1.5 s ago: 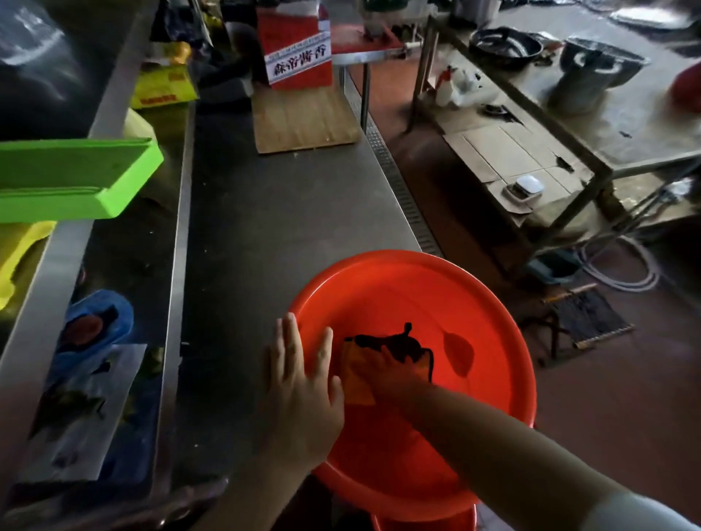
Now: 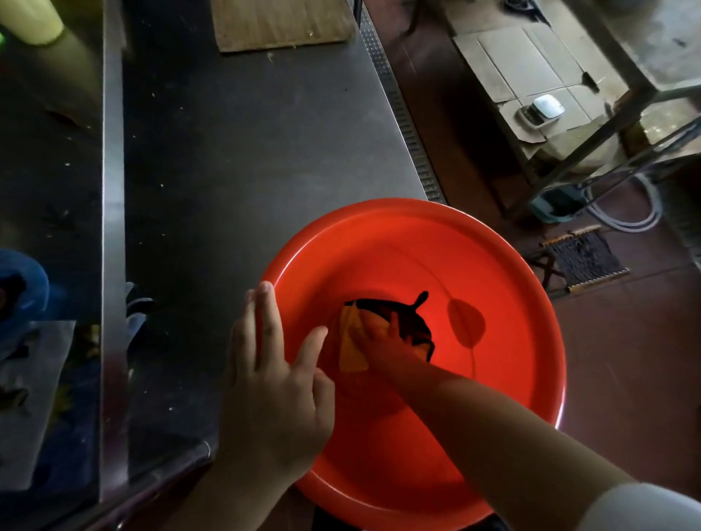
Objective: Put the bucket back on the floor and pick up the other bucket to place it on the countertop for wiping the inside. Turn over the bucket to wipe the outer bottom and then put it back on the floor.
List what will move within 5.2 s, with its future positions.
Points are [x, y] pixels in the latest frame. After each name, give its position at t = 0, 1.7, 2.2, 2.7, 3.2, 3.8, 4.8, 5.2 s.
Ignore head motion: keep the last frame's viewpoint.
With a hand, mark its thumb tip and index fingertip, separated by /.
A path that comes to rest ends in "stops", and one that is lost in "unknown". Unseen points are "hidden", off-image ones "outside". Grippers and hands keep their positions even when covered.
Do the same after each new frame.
red plastic bucket with wire handle: [412, 363] [408, 364] [411, 365] [420, 374] [475, 447] [543, 427] [532, 442] [517, 443]
yellow cloth with black trim: [381, 336] [380, 375] [408, 364] [457, 344] [561, 301] [660, 351] [569, 382] [538, 377]
left hand: [310, 370]/[314, 328] [304, 376]/[310, 342] [303, 369]/[303, 336] [313, 381]/[322, 361] [579, 495]/[559, 452] [491, 387]/[452, 346] [445, 388]/[431, 346] [431, 384]/[420, 335]
right hand: [362, 365]/[351, 329] [390, 411]/[375, 396] unknown

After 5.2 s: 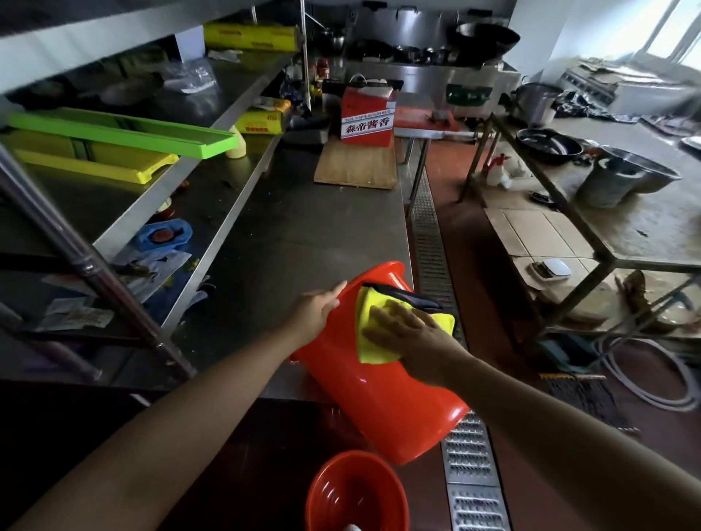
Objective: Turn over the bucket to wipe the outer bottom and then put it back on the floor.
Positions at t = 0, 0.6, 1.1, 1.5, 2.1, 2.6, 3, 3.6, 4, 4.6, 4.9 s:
red plastic bucket with wire handle: [379, 361] [382, 361] [383, 362] [380, 363] [374, 363] [377, 366] [381, 365] [377, 367] [375, 365] [365, 373] [369, 375]
yellow cloth with black trim: [398, 323] [396, 330] [379, 345] [373, 327] [391, 314] [405, 312] [359, 339] [389, 310] [389, 325] [405, 339] [370, 368]
left hand: [336, 298]/[339, 277] [331, 298]/[341, 280] [336, 297]/[346, 283] [323, 304]/[333, 290] [319, 308]/[326, 294] [342, 290]/[352, 273] [336, 288]/[351, 276] [330, 297]/[343, 278] [332, 296]/[343, 279] [318, 304]/[332, 283] [313, 308]/[328, 287]
right hand: [403, 352]/[366, 327] [358, 349]/[383, 309] [342, 372]/[354, 329] [347, 352]/[349, 307] [371, 331]/[377, 289] [377, 313]/[393, 286] [327, 397]/[321, 344] [383, 316]/[387, 286] [364, 343]/[374, 302] [380, 352]/[394, 313] [335, 431]/[333, 380]

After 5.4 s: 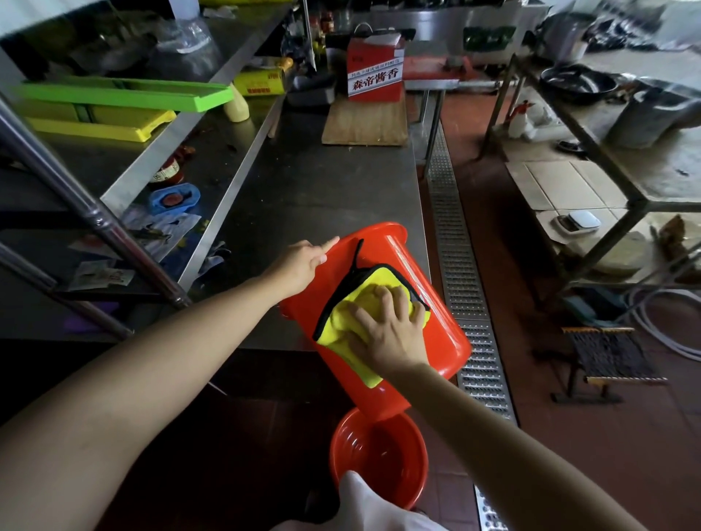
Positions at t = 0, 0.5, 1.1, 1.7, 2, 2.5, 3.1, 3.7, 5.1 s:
red plastic bucket with wire handle: [376, 320] [369, 318] [381, 317] [372, 317] [377, 319] [377, 317] [370, 321] [370, 321] [353, 303]
yellow cloth with black trim: [368, 319] [403, 309] [392, 332] [442, 323] [397, 356] [352, 279] [393, 342] [377, 308] [358, 280]
left hand: [319, 254]/[334, 234] [315, 257]/[331, 235] [323, 249]/[342, 228] [312, 260]/[327, 236] [322, 252]/[336, 233] [322, 251]/[335, 236] [314, 261]/[329, 241] [303, 269]/[321, 246] [328, 225]/[338, 217]
right hand: [349, 338]/[356, 310] [401, 306]/[410, 286] [363, 363]/[382, 331] [446, 325]/[455, 314] [377, 385]/[392, 367] [323, 295]/[336, 273] [385, 365]/[393, 345] [371, 328]/[376, 306] [354, 288]/[361, 274]

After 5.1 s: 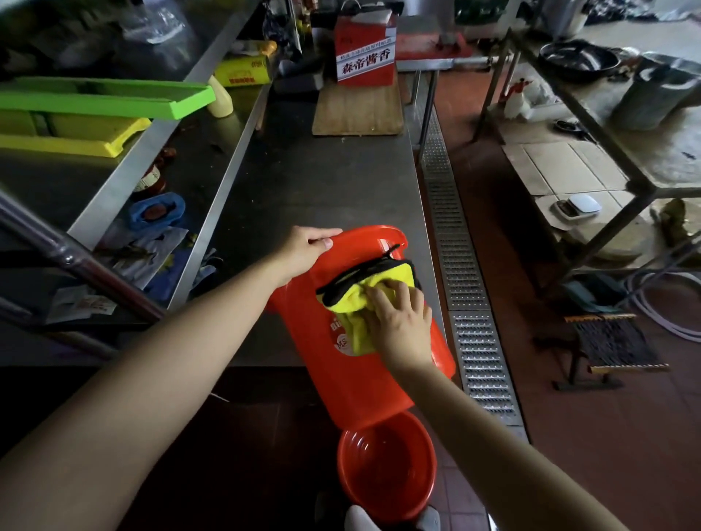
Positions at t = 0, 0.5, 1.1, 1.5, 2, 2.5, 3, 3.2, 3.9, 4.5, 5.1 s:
red plastic bucket with wire handle: [361, 325] [351, 329] [338, 337] [350, 349] [386, 331] [380, 329] [369, 332] [375, 331] [375, 330] [375, 329] [372, 324]
yellow cloth with black trim: [367, 301] [363, 313] [367, 373] [363, 390] [370, 297] [343, 294] [393, 267] [347, 306] [350, 335] [386, 340] [438, 343]
left hand: [330, 241]/[340, 231] [311, 255]/[321, 242] [287, 270]/[298, 261] [364, 243]/[355, 237] [345, 250]/[349, 237] [356, 236]/[360, 228] [340, 247]/[347, 239] [347, 248]/[352, 243] [353, 246]/[358, 244] [360, 242]/[366, 241] [365, 237]/[371, 233]
right hand: [362, 311]/[369, 294] [362, 325]/[370, 305] [356, 395]/[367, 373] [352, 421]/[365, 398] [368, 316]/[372, 296] [331, 317]/[339, 297] [396, 266]/[402, 250] [321, 337]/[336, 312] [332, 366]/[334, 343] [368, 363]/[378, 343] [433, 345]/[447, 333]

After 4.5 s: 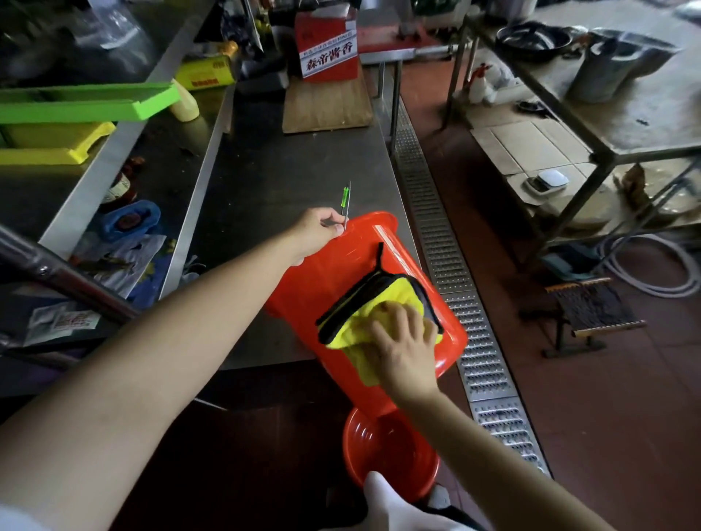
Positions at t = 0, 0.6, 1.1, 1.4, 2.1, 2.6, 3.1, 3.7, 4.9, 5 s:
red plastic bucket with wire handle: [366, 312] [362, 308] [362, 308] [366, 313] [364, 315] [361, 317] [364, 318] [363, 322] stops
yellow cloth with black trim: [378, 320] [428, 318] [444, 325] [405, 363] [340, 282] [392, 345] [365, 291] [373, 295] [344, 261] [350, 269]
left hand: [342, 228]/[348, 226] [347, 223]/[352, 218] [345, 225]/[353, 222] [345, 225]/[353, 220] [339, 232]/[342, 228] [337, 236]/[341, 231] [334, 239]/[338, 236] [324, 248]/[329, 244] [302, 256]/[310, 251] [301, 256]/[310, 250]
right hand: [362, 344]/[370, 324] [423, 320]/[435, 308] [447, 327]/[459, 315] [395, 391]/[404, 371] [331, 306]/[335, 286] [389, 369]/[391, 347] [364, 309]/[367, 286] [371, 304]/[377, 286] [344, 266]/[346, 251] [355, 279]/[355, 262]

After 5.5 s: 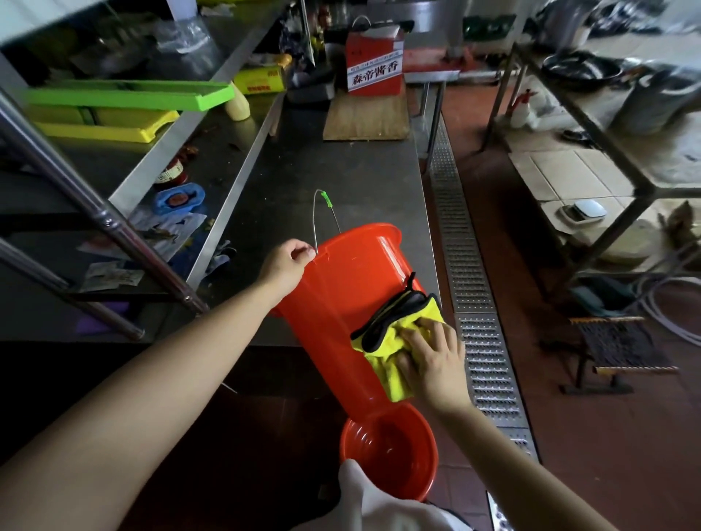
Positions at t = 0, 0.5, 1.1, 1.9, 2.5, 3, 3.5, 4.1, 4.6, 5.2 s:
red plastic bucket with wire handle: [361, 317] [363, 333] [402, 316] [392, 311] [376, 320] [378, 323] [382, 319] [372, 321] stops
yellow cloth with black trim: [399, 337] [384, 362] [398, 291] [376, 272] [388, 260] [358, 291] [360, 291] [387, 275] [410, 289] [410, 311]
left hand: [313, 248]/[312, 249] [363, 237]/[360, 227] [373, 230]/[374, 227] [370, 227]/[375, 223] [338, 248]/[344, 238] [343, 243]/[345, 244] [353, 240]/[354, 241] [348, 242]/[348, 244] stops
right hand: [402, 354]/[402, 332] [383, 385]/[382, 360] [393, 305]/[399, 289] [344, 293]/[357, 264] [377, 261]/[391, 243] [337, 309]/[347, 282] [330, 321]/[341, 296] [373, 277]/[388, 259] [404, 286]/[418, 272] [408, 309]/[422, 294]

